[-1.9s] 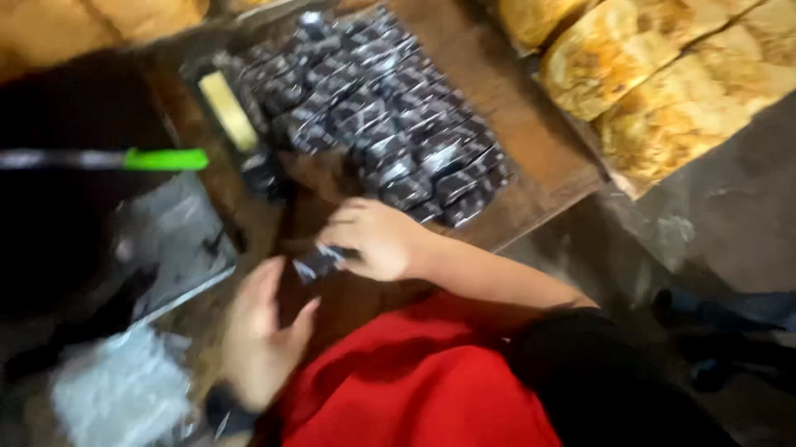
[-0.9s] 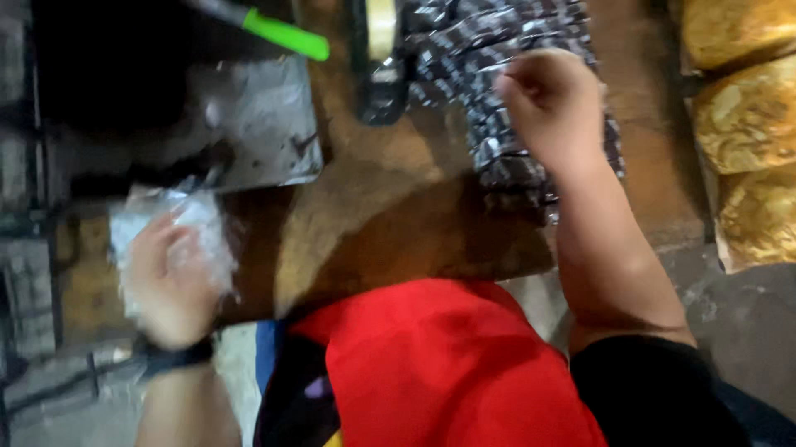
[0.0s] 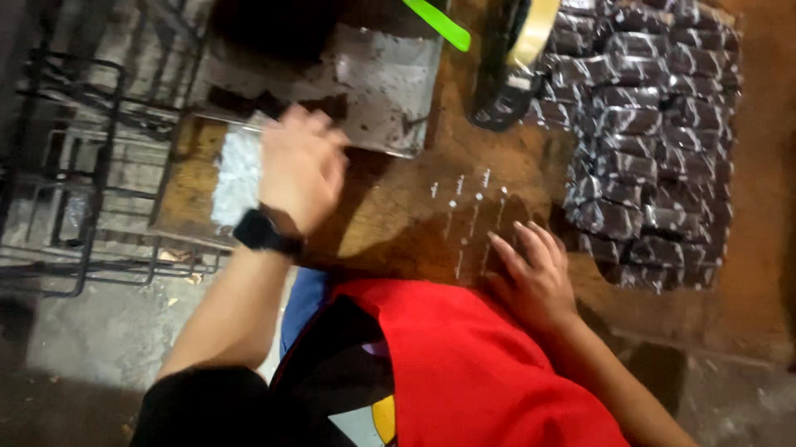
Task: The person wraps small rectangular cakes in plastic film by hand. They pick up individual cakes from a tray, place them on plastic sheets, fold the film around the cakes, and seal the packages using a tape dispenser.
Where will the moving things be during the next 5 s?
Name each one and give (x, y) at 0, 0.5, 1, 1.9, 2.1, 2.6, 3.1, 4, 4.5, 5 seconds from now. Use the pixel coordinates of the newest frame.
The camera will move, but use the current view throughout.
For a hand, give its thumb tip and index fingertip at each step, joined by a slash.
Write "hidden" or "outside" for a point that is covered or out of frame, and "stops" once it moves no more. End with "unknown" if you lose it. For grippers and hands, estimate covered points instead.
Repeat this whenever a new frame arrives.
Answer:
clear printed plastic sheet: (470, 226) (476, 214) (483, 225) (476, 198) (475, 201) (475, 201) (487, 205) (489, 202) (493, 197) hidden
small chocolate cake: hidden hidden (228, 56) (493, 225) (491, 222) (487, 219) (489, 214) (487, 204) (493, 197) hidden
left hand: (334, 162)/(337, 144) (231, 36)/outside (240, 73)/(200, 35) (476, 276)/(471, 264) (456, 270)/(462, 266) (453, 273)/(457, 259) (460, 265)/(459, 260) (475, 198)/(474, 187) (467, 217)/(482, 202) (457, 236)/(483, 208)
right hand: (491, 275)/(495, 242) (496, 262)/(505, 235) (506, 264)/(510, 247) (501, 245)/(507, 205) (499, 237)/(495, 199) (496, 239)/(492, 194) (502, 233)/(495, 195) (498, 207)/(501, 202) (513, 211)/(506, 189) (513, 214)/(511, 198)

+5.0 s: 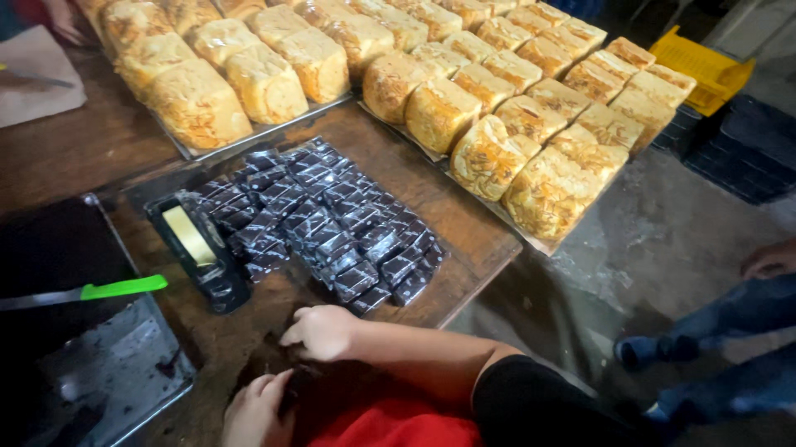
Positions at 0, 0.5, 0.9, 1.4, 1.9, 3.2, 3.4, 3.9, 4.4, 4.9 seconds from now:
clear printed plastic sheet: hidden hidden hidden (290, 387) (289, 391) (260, 371) (268, 376) (270, 375) (265, 390) (245, 389)
small chocolate cake: hidden hidden hidden hidden (289, 393) (266, 378) (267, 381) (271, 380) (266, 391) (243, 393)
left hand: (292, 407)/(289, 368) (300, 413)/(298, 373) (297, 410)/(291, 376) (296, 416)/(297, 383) (287, 413)/(279, 386) (278, 400)/(252, 386) (280, 409)/(267, 392) (283, 409)/(280, 394) (276, 401)/(260, 384) (253, 402)/(241, 393)
right hand: (300, 353)/(289, 345) (306, 361)/(301, 359) (296, 368)/(291, 360) (307, 383)/(306, 379) (313, 406)/(306, 388) (293, 380)/(275, 364) (291, 387)/(268, 377) (284, 379)/(271, 358) (287, 394)/(267, 395) (251, 238)/(259, 241)

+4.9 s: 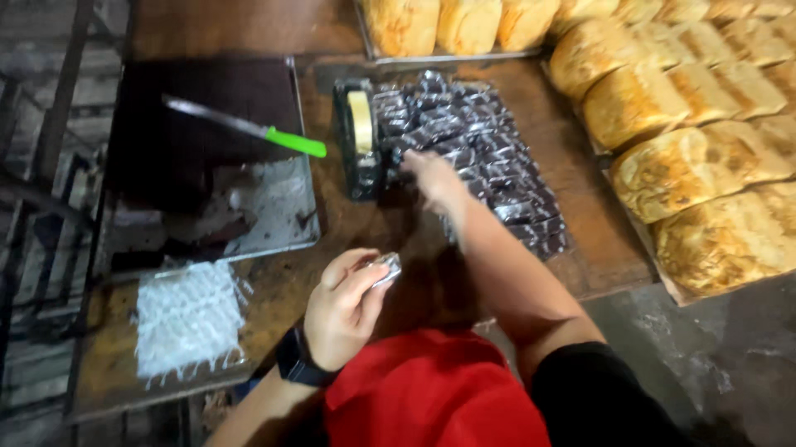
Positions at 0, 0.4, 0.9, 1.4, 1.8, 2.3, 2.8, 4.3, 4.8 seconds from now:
clear printed plastic sheet: (386, 267) (375, 268) (373, 270) (371, 269) (347, 256) (358, 272) (362, 276) (358, 266) (364, 262)
small chocolate cake: (383, 269) (372, 270) (370, 273) (369, 272) (347, 256) (358, 272) (362, 276) (358, 266) (364, 270)
piece of clear tape: hidden hidden hidden hidden (357, 195) (359, 244) hidden hidden hidden
left hand: (385, 281)/(384, 268) (376, 284)/(371, 267) (374, 285)/(367, 270) (373, 284)/(364, 268) (353, 266)/(334, 241) (365, 273)/(354, 245) (371, 279)/(362, 250) (343, 283)/(306, 235) (369, 295)/(356, 258)
right hand: (409, 152)/(409, 159) (395, 154)/(405, 155) (403, 140)/(406, 139) (376, 149)/(373, 151) (365, 189)/(363, 194) (370, 248)/(367, 242) (369, 264)/(373, 245) (362, 287)/(361, 247) (368, 272)/(373, 265)

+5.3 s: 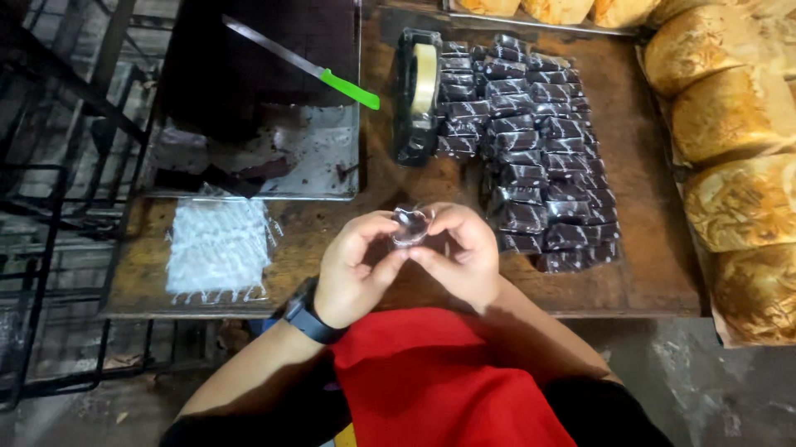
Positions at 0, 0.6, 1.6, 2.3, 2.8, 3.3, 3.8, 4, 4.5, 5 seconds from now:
clear printed plastic sheet: (409, 227) (408, 245) (395, 232) (370, 214) (386, 234) (389, 236) (406, 236) (400, 241) (400, 230) (386, 243)
small chocolate cake: (409, 230) (405, 245) (394, 234) (370, 214) (386, 234) (389, 236) (406, 236) (400, 241) (400, 230) (386, 243)
piece of clear tape: hidden hidden (420, 121) (390, 159) (385, 216) hidden hidden hidden hidden hidden
left hand: (403, 252)/(392, 226) (400, 264)/(409, 250) (391, 247)/(393, 232) (374, 221)/(362, 195) (391, 238)/(384, 212) (395, 243)/(393, 218) (400, 254)/(389, 227) (390, 257)/(383, 230) (398, 263)/(379, 221) (395, 258)/(375, 202)
right hand: (413, 252)/(428, 227) (413, 253)/(417, 244) (427, 114)/(432, 108) (402, 157)/(400, 165) (393, 214)/(390, 210) (402, 227)/(410, 206) (422, 213)/(419, 193) (413, 246)/(408, 219) (393, 252)/(405, 219) (403, 258)/(400, 215)

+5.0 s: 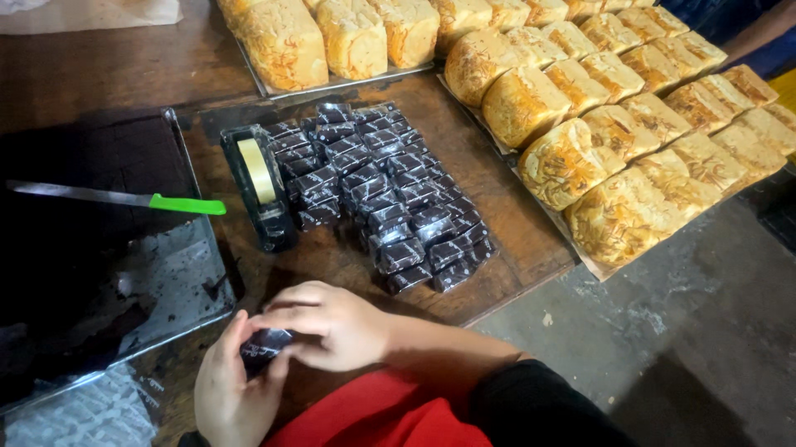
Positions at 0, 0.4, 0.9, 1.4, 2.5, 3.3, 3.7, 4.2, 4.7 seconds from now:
clear printed plastic sheet: (264, 346) (285, 337) (356, 221) hidden (324, 233) stops
small chocolate cake: (264, 346) (285, 337) (358, 220) hidden (324, 233) stops
clear printed plastic sheet: hidden hidden hidden hidden (92, 446) (272, 331) (279, 325) (277, 334) (282, 326)
left hand: (289, 350)/(240, 310) (290, 355)/(254, 306) (228, 370)/(185, 338) (218, 383)/(205, 363) outside (283, 373)/(289, 353) (298, 380)/(302, 342) (293, 376)/(295, 343) outside
right hand: (288, 352)/(261, 317) (313, 343)/(285, 309) (364, 239)/(355, 214) (341, 231)/(345, 227) (349, 283)/(345, 279) (365, 285)/(352, 296) (326, 344)/(314, 315) (334, 358)/(315, 342) (334, 347)/(320, 329)

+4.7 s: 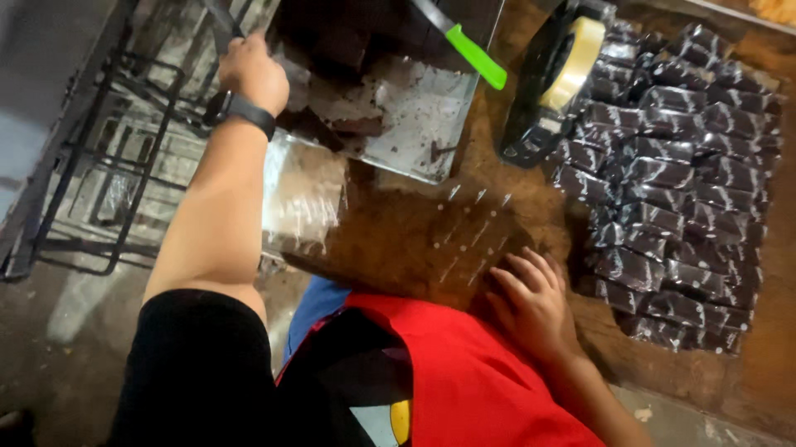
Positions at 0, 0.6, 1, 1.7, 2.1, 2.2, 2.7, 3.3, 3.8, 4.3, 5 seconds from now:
clear printed plastic sheet: (466, 236) (468, 233) (461, 240) (465, 247) (464, 243) (463, 244) (464, 237) (481, 232) (473, 232) (478, 240) (487, 252)
small chocolate cake: hidden (351, 70) (367, 91) (476, 247) (475, 245) (476, 247) (470, 239) (479, 238) (470, 236) (477, 243) (486, 253)
left hand: (269, 57)/(265, 29) (337, 89)/(318, 47) (357, 122)/(350, 95) (448, 290)/(453, 255) (433, 302)/(438, 290) (430, 302)/(440, 291) (433, 293)/(435, 284) (469, 226)/(466, 220) (464, 225)/(462, 216) (471, 262)/(491, 238) (468, 266)/(491, 245)
right hand: (492, 293)/(495, 269) (492, 292)/(496, 265) (486, 304)/(490, 282) (485, 315)/(488, 293) (485, 273)/(485, 219) (483, 264)/(484, 211) (478, 257)/(477, 208) (488, 239)/(496, 233) (484, 233)/(488, 233) (497, 227)/(494, 214) (498, 227)/(500, 211)

